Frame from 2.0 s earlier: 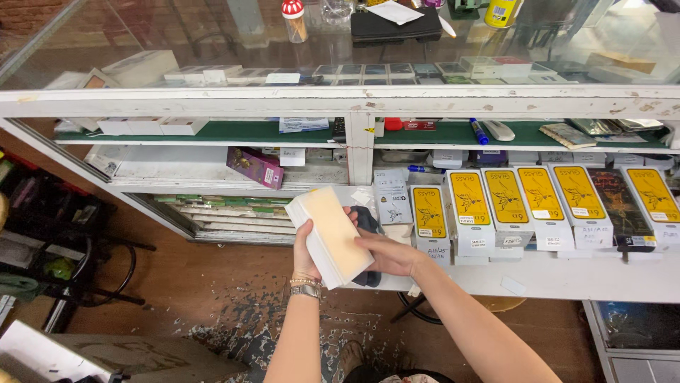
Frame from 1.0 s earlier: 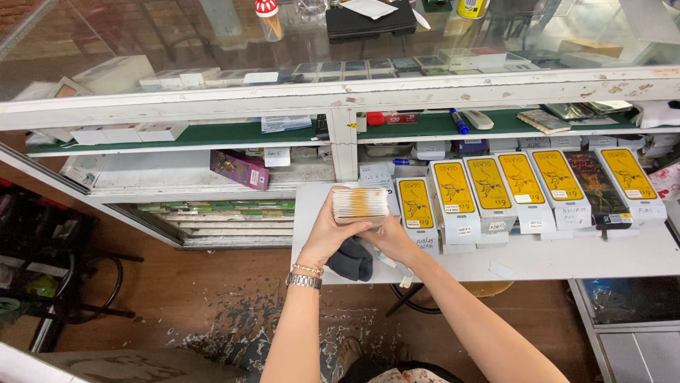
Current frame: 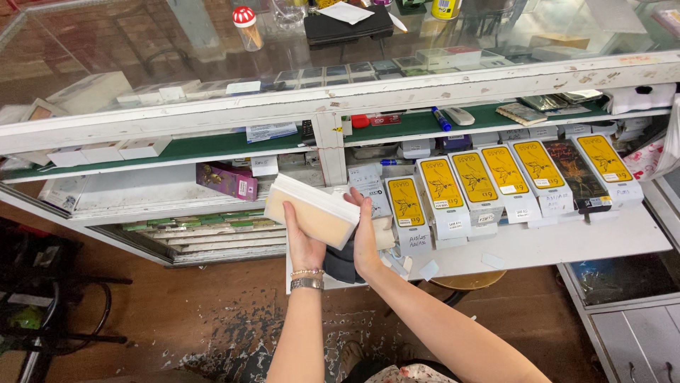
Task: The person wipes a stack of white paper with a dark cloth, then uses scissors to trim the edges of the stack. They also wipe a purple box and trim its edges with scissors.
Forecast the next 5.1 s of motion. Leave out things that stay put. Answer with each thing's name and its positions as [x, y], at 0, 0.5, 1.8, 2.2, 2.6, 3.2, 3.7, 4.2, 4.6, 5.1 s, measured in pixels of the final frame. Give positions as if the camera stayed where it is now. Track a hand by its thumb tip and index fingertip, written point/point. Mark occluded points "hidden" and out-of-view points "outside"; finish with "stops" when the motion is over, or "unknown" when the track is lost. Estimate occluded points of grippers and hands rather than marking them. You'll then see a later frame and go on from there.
stack of white and cream sheets: [312, 212] [392, 215] [395, 193] [389, 196] [384, 209] [403, 224] [402, 258] [405, 247] [391, 246] [358, 216]
silver box with yellow front: [370, 191] [362, 171] [347, 182] [350, 193] [349, 216] [365, 227] [392, 205] [390, 207] [388, 212] [362, 204]
left hand: [283, 206]/[302, 193] [359, 187]/[367, 198] [326, 214]/[335, 205] [347, 222]/[297, 209] [330, 224]/[316, 215] [348, 216]/[343, 227] [365, 207]/[360, 209] [369, 213]/[365, 216] [370, 220]/[366, 224] [333, 197]/[336, 207]
right hand: [372, 199]/[357, 187] [396, 215]/[390, 216] [403, 196]/[385, 194] [398, 196]/[380, 196] [388, 204]/[374, 209] [406, 221]/[394, 225] [409, 252]/[398, 253] [406, 241]/[400, 246] [381, 230]/[383, 224] [395, 202]/[394, 206]

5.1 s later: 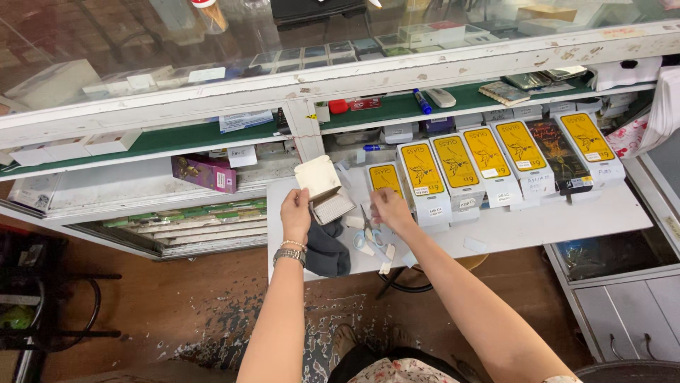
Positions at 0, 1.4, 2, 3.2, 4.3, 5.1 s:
stack of white and cream sheets: [334, 207] [343, 192] [357, 204] [360, 214] [364, 217] [366, 215]
silver box with yellow front: [327, 200] [338, 194] [355, 216] [358, 216] stops
scissors with light blue handles: [369, 234] [370, 208] [383, 209] [375, 260] [369, 251] [365, 242]
left hand: [306, 189]/[310, 199] [309, 177]/[314, 187] [340, 199]/[338, 199] [336, 225]/[336, 229] [338, 224]/[339, 228] [358, 240]/[331, 197]
right hand: [370, 192]/[370, 196] [367, 215]/[373, 206] [371, 204]/[381, 198] [363, 250]/[356, 258] [356, 238]/[351, 248] [355, 240]/[354, 243]

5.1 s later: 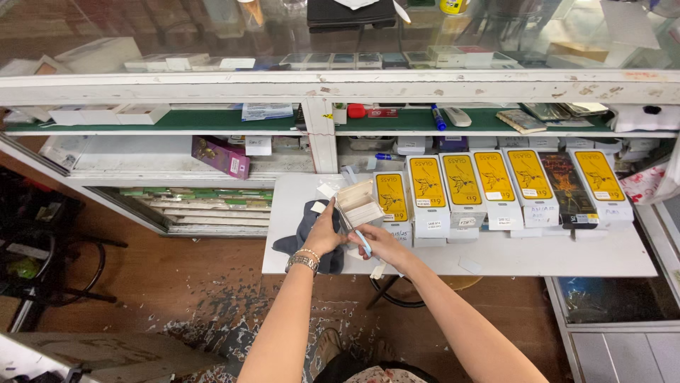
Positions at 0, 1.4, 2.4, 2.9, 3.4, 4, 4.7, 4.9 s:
scissors with light blue handles: [357, 236] [392, 224] [392, 213] [388, 211] [391, 216] [390, 216] [410, 205] [403, 201]
left hand: [353, 238]/[333, 193] [360, 215]/[335, 181] [378, 191]/[382, 188] [379, 192]/[383, 187] [375, 189]/[377, 173] [340, 145]/[336, 145] [351, 211]/[349, 199] [351, 223]/[352, 207]
right hand: [349, 235]/[348, 239] [392, 235]/[400, 222] [392, 229]/[402, 217] [390, 225]/[396, 215] [394, 226]/[398, 216] [393, 227]/[395, 216] [402, 198]/[400, 202] [388, 201]/[391, 199]

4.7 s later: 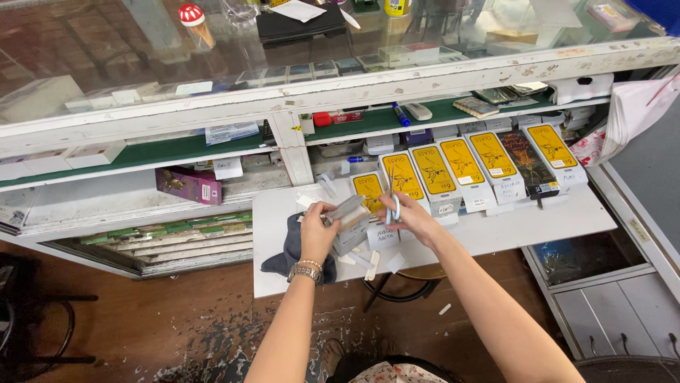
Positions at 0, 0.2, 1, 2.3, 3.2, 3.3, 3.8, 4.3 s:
scissors with light blue handles: [392, 202] [385, 199] [393, 199] [375, 238] [371, 233] [372, 233] [372, 226] [376, 222]
left hand: [336, 219]/[332, 207] [339, 230]/[336, 214] [346, 238]/[368, 198] [364, 228]/[341, 191] [360, 231]/[345, 190] [360, 231]/[344, 191] [361, 233]/[347, 192] [365, 240]/[354, 194]
right hand: [383, 197]/[381, 201] [371, 203]/[373, 199] [375, 202]/[380, 194] [366, 245]/[373, 240] [362, 237]/[376, 236] [362, 239]/[372, 238] [358, 230]/[371, 232] [362, 224]/[367, 227]

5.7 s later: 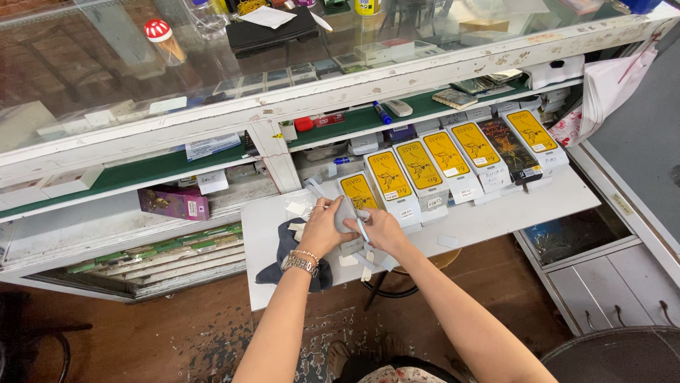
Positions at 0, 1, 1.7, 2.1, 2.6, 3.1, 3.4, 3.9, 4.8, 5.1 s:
silver box with yellow front: [346, 222] [329, 220] [314, 206] [317, 209] [331, 207] [331, 200] [334, 207] [334, 207] [325, 208] [323, 204]
scissors with light blue handles: [360, 224] [374, 259] [347, 248] stops
blue and white marker: [380, 113] [380, 113] [380, 113] [380, 113] [380, 113] [388, 111] [360, 136] [338, 163] [351, 173] [339, 180]
left hand: [358, 239]/[341, 198] [333, 229]/[313, 192] [322, 235]/[287, 177] [322, 221]/[308, 195] [329, 174]/[320, 172] [318, 154]/[318, 164] [334, 146]/[322, 125] [337, 177]/[325, 186] [324, 205]/[303, 211] [323, 204]/[307, 209]
right hand: [345, 222]/[355, 221] [367, 262]/[372, 252] [313, 193]/[316, 175] [321, 200]/[327, 190] [337, 166]/[345, 173] [380, 117]/[381, 108] [377, 124]/[379, 123] [327, 153]/[329, 169] [334, 177]/[333, 175] [322, 188]/[327, 186]

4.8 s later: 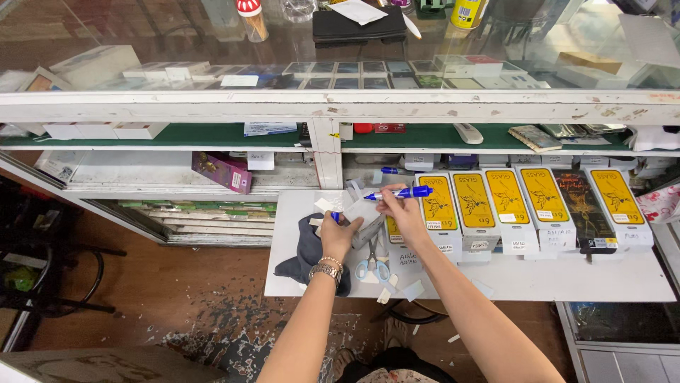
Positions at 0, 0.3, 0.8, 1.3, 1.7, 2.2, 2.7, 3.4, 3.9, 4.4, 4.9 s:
silver box with yellow front: [363, 220] [362, 217] [359, 216] [359, 215] [360, 216] [363, 216] [369, 221] [369, 221] [369, 221] [370, 217] [383, 204]
blue and white marker: [401, 194] [386, 197] [382, 201] [380, 200] [384, 195] [384, 195] [379, 187] [375, 188] [424, 167] [430, 143] [435, 131]
left hand: [363, 220]/[341, 219] [363, 219]/[346, 218] [360, 218]/[343, 221] [360, 218]/[343, 221] [361, 218]/[343, 221] [362, 217]/[345, 221] [359, 215]/[347, 211] [352, 212]/[356, 200] [353, 187]/[335, 172] [350, 211]/[358, 230] [370, 198]/[355, 197]
right hand: [383, 195]/[382, 192] [367, 203]/[373, 202] [364, 204]/[371, 204] [365, 202]/[371, 203] [367, 199]/[373, 199] [370, 197]/[376, 197] [365, 192]/[368, 191] [358, 191]/[362, 199] [425, 165]/[420, 163] [434, 147]/[440, 137] [430, 145]/[435, 133]

